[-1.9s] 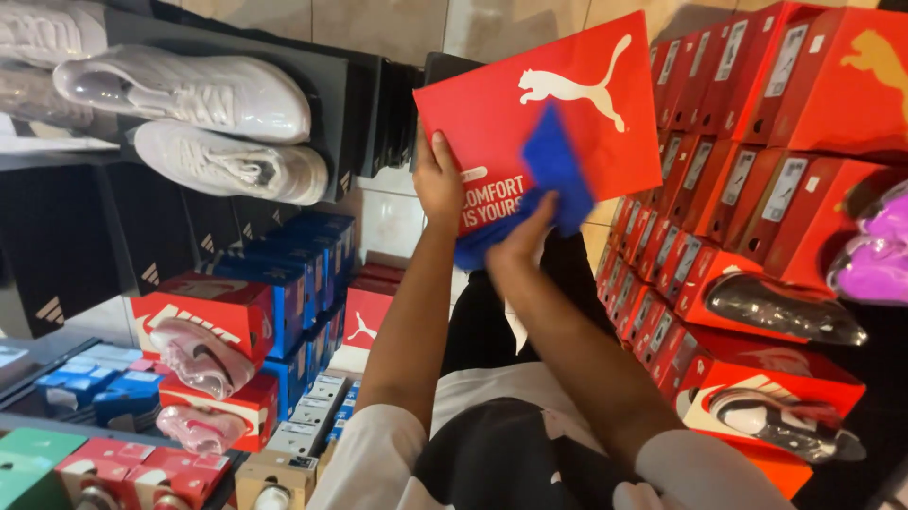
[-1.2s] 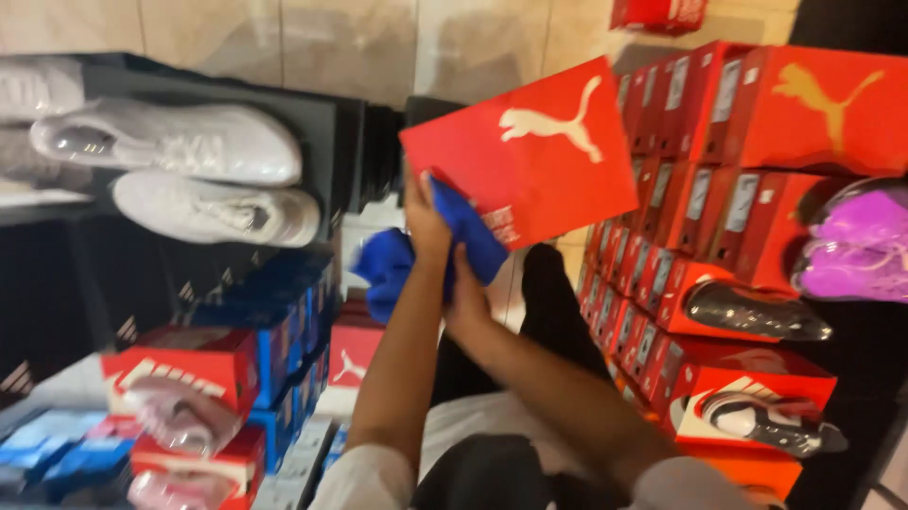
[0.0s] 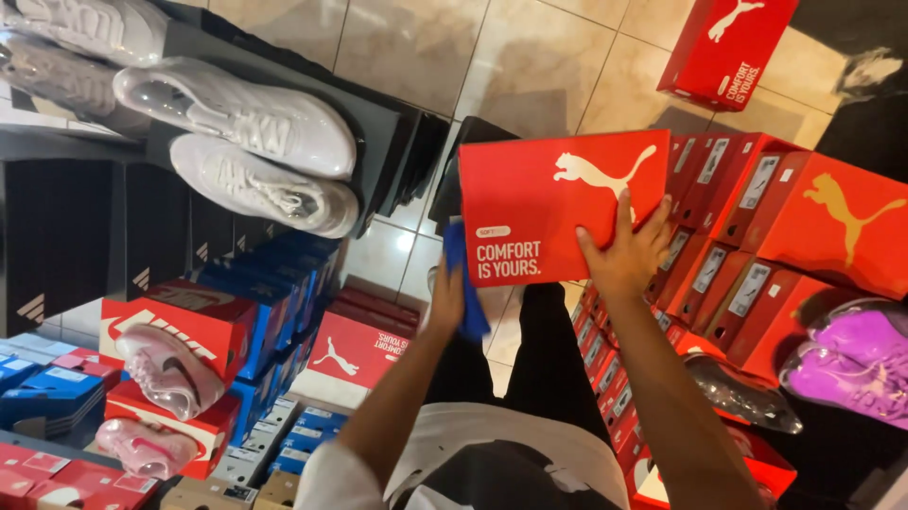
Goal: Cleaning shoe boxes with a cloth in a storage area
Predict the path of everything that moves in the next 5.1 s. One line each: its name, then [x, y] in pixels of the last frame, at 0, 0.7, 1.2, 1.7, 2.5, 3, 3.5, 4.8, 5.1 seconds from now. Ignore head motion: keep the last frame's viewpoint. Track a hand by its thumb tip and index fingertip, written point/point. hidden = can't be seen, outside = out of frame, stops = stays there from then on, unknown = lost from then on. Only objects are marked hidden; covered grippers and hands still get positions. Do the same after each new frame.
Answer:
blue cloth: [463, 280] [468, 307] [462, 272] [598, 73] [470, 63] [461, 74] [474, 66] [458, 300] [444, 281]
red Puma shoe box: [565, 207] [554, 212] [568, 210] [535, 149] [532, 165] [531, 162] [548, 148] [536, 205] [536, 214]
left hand: [456, 264]/[447, 246] [445, 276]/[446, 271] [439, 258]/[416, 244] [667, 114]/[660, 53] [491, 58]/[483, 10] [477, 71]/[463, 27] [485, 59]/[486, 18] [455, 269]/[415, 235] [465, 242]/[453, 236]
right hand: [577, 229]/[627, 190] [582, 247]/[622, 197] [688, 138]/[671, 121] [628, 149]/[634, 108] [619, 172]/[622, 139] [615, 165]/[617, 130] [636, 160]/[640, 119] [592, 227]/[659, 183] [583, 255]/[614, 214]

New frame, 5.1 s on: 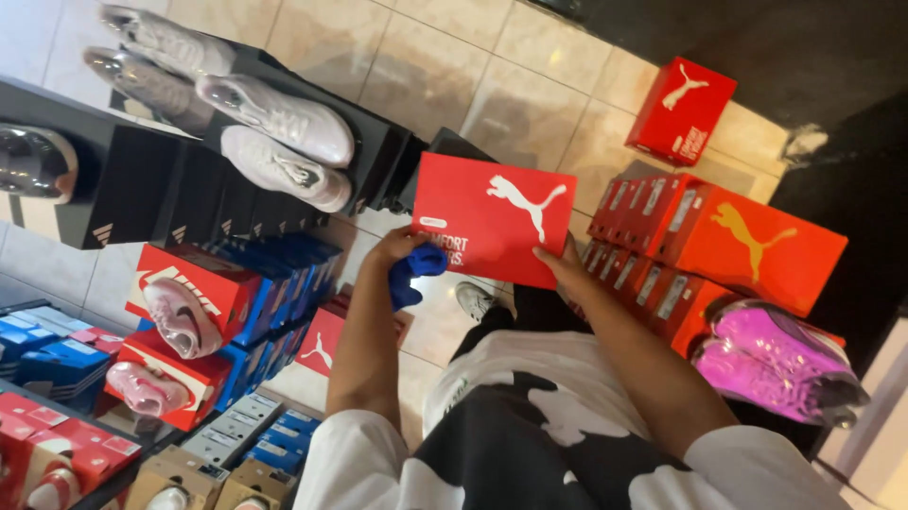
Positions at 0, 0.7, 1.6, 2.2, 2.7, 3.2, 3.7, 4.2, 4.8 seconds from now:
blue cloth: [416, 269] [417, 336] [579, 209] [623, 116] [601, 37] [605, 7] outside outside [680, 20]
red Puma shoe box: [494, 220] [573, 233] [596, 94] [730, 29] outside outside outside outside [705, 102]
left hand: [434, 236]/[428, 235] [438, 286]/[435, 255] [584, 130]/[534, 125] [648, 41]/[618, 31] outside outside outside outside outside
right hand: [521, 246]/[553, 222] [684, 267]/[688, 196] [673, 72]/[668, 66] [819, 13]/[787, 34] outside outside outside outside [896, 130]/outside

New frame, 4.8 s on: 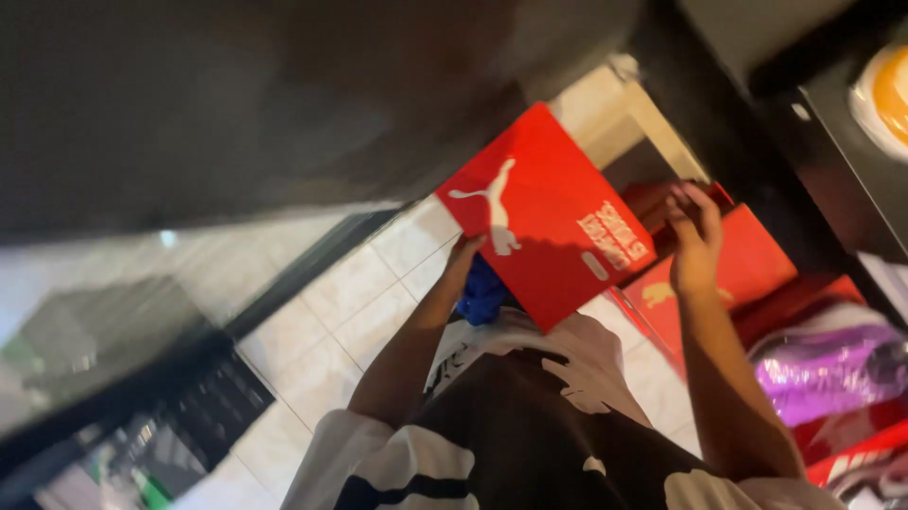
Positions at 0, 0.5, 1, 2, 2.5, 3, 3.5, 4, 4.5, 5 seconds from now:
blue cloth: [482, 293] [533, 278] [506, 281] [517, 271] [422, 271] [427, 340] outside outside outside outside
red Puma shoe box: [545, 217] [577, 201] [571, 206] [555, 175] [467, 193] stops
left hand: [489, 227]/[475, 220] [547, 218]/[547, 212] [513, 234]/[509, 227] [519, 213]/[523, 220] [444, 233]/[440, 236] [463, 306]/[465, 308] outside outside outside outside
right hand: [673, 210]/[686, 184] [629, 263]/[663, 247] [608, 268]/[633, 254] [628, 241]/[649, 240] [516, 255]/[548, 272] [402, 341]/[466, 343] outside outside outside outside

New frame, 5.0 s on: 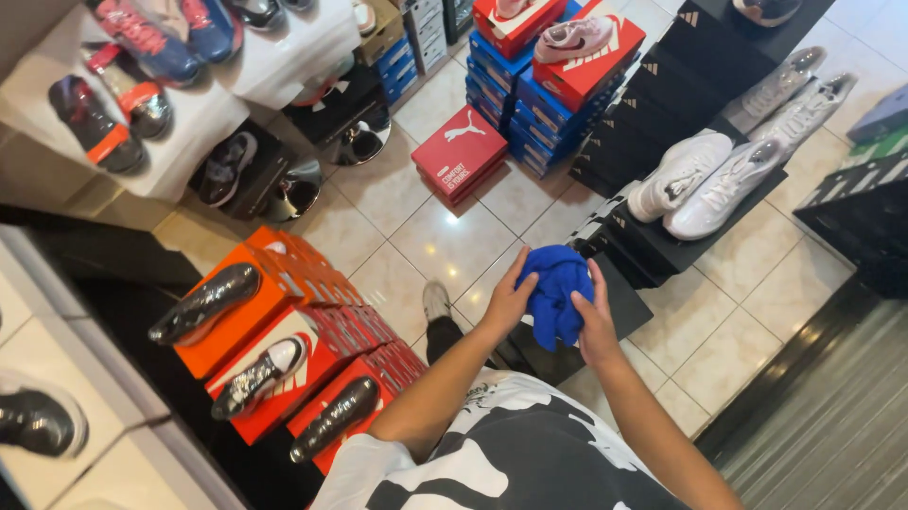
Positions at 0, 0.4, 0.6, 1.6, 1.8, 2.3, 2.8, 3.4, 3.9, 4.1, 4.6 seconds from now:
blue cloth: [556, 290] [493, 224] [488, 203] [425, 191] [445, 158] [478, 140] [461, 139] [478, 182] [497, 321] [525, 361] [595, 344]
red Puma shoe box: [460, 150] [460, 150] [460, 150] [460, 150] [460, 150] [458, 155] [441, 147] [439, 130] [519, 252] [559, 310] [577, 320]
left hand: [535, 274]/[529, 246] [494, 220]/[496, 189] [487, 204]/[499, 175] [404, 182]/[404, 182] [405, 180]/[403, 183] [428, 158]/[427, 172] [407, 148]/[404, 155] [414, 72]/[405, 73] [559, 194]/[562, 183] [607, 272]/[606, 256] [620, 277]/[633, 262]
right hand: [575, 292]/[593, 261] [506, 231]/[527, 210] [486, 213]/[519, 193] [435, 182]/[444, 185] [455, 154]/[461, 157] [475, 146]/[492, 130] [464, 142]/[474, 138] [476, 186]/[494, 187] [487, 321]/[497, 341] [517, 364]/[523, 384] [564, 328]/[586, 343]

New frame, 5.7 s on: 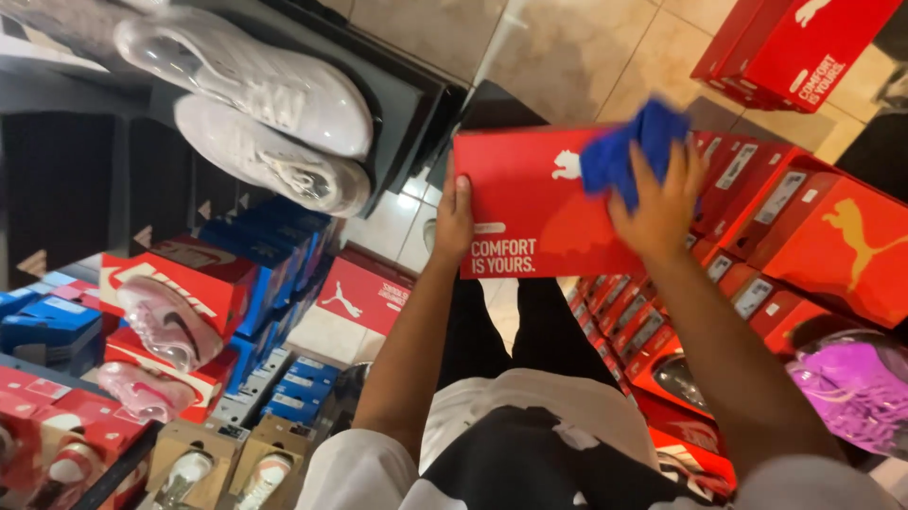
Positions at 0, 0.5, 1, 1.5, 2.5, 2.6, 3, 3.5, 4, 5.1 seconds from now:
blue cloth: [634, 152] [553, 137] [490, 173] [508, 169] [631, 163] [567, 151] [651, 194] [634, 272] [670, 168] [671, 212]
left hand: [464, 176]/[453, 152] [462, 174]/[445, 156] [451, 167]/[448, 154] [445, 169]/[443, 147] [454, 169]/[449, 146] [453, 166]/[449, 145] [464, 171]/[451, 148] [464, 174]/[452, 152] [454, 163]/[462, 147] [503, 169]/[469, 140]
right hand: [615, 187]/[630, 143] [519, 117]/[524, 94] [477, 224]/[465, 179] [491, 220]/[479, 160] [580, 182]/[622, 134] [517, 176]/[555, 130] [611, 208]/[672, 164] [629, 235]/[639, 227] [683, 159]/[662, 179] [677, 200]/[688, 184]

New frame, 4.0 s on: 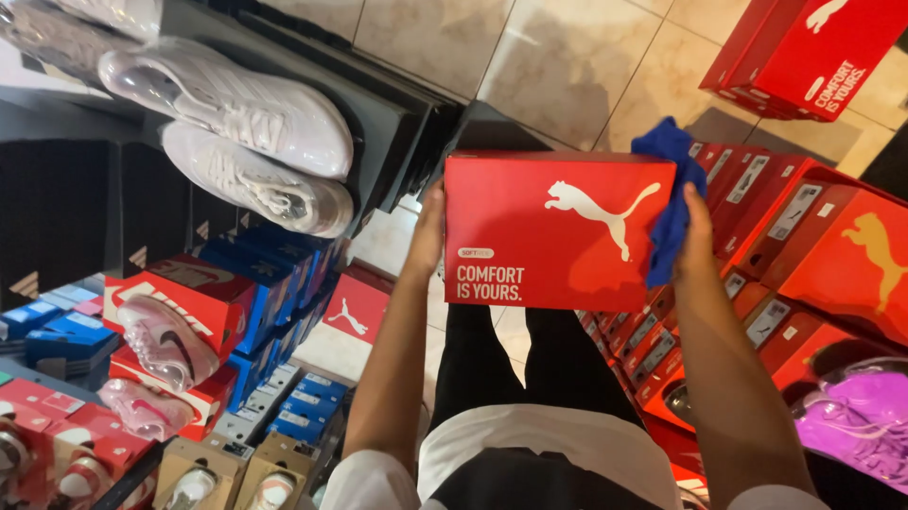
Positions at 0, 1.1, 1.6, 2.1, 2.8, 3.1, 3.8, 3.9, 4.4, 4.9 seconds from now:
blue cloth: [671, 191] [675, 237] [664, 242] [668, 176] [499, 308] [479, 306] [586, 295] [570, 288] [405, 299] [478, 350]
red Puma shoe box: [556, 231] [564, 237] [566, 220] [561, 217] [561, 213] [560, 215] [556, 215] [554, 213] [557, 212] [555, 223]
left hand: [444, 187]/[455, 170] [492, 193]/[460, 164] [566, 178]/[554, 131] [563, 171]/[550, 130] [551, 172]/[547, 132] [552, 172]/[547, 134] [550, 174]/[543, 137] [551, 172]/[542, 135] [541, 175]/[529, 133] [465, 327]/[453, 296]
right hand: [684, 182]/[664, 202] [680, 224]/[693, 207] [672, 238]/[683, 211] [689, 185]/[676, 173] [516, 281]/[518, 282] [524, 273]/[521, 277] [633, 315]/[628, 283] [617, 294]/[621, 276] [419, 321]/[419, 305] [500, 333]/[495, 282]

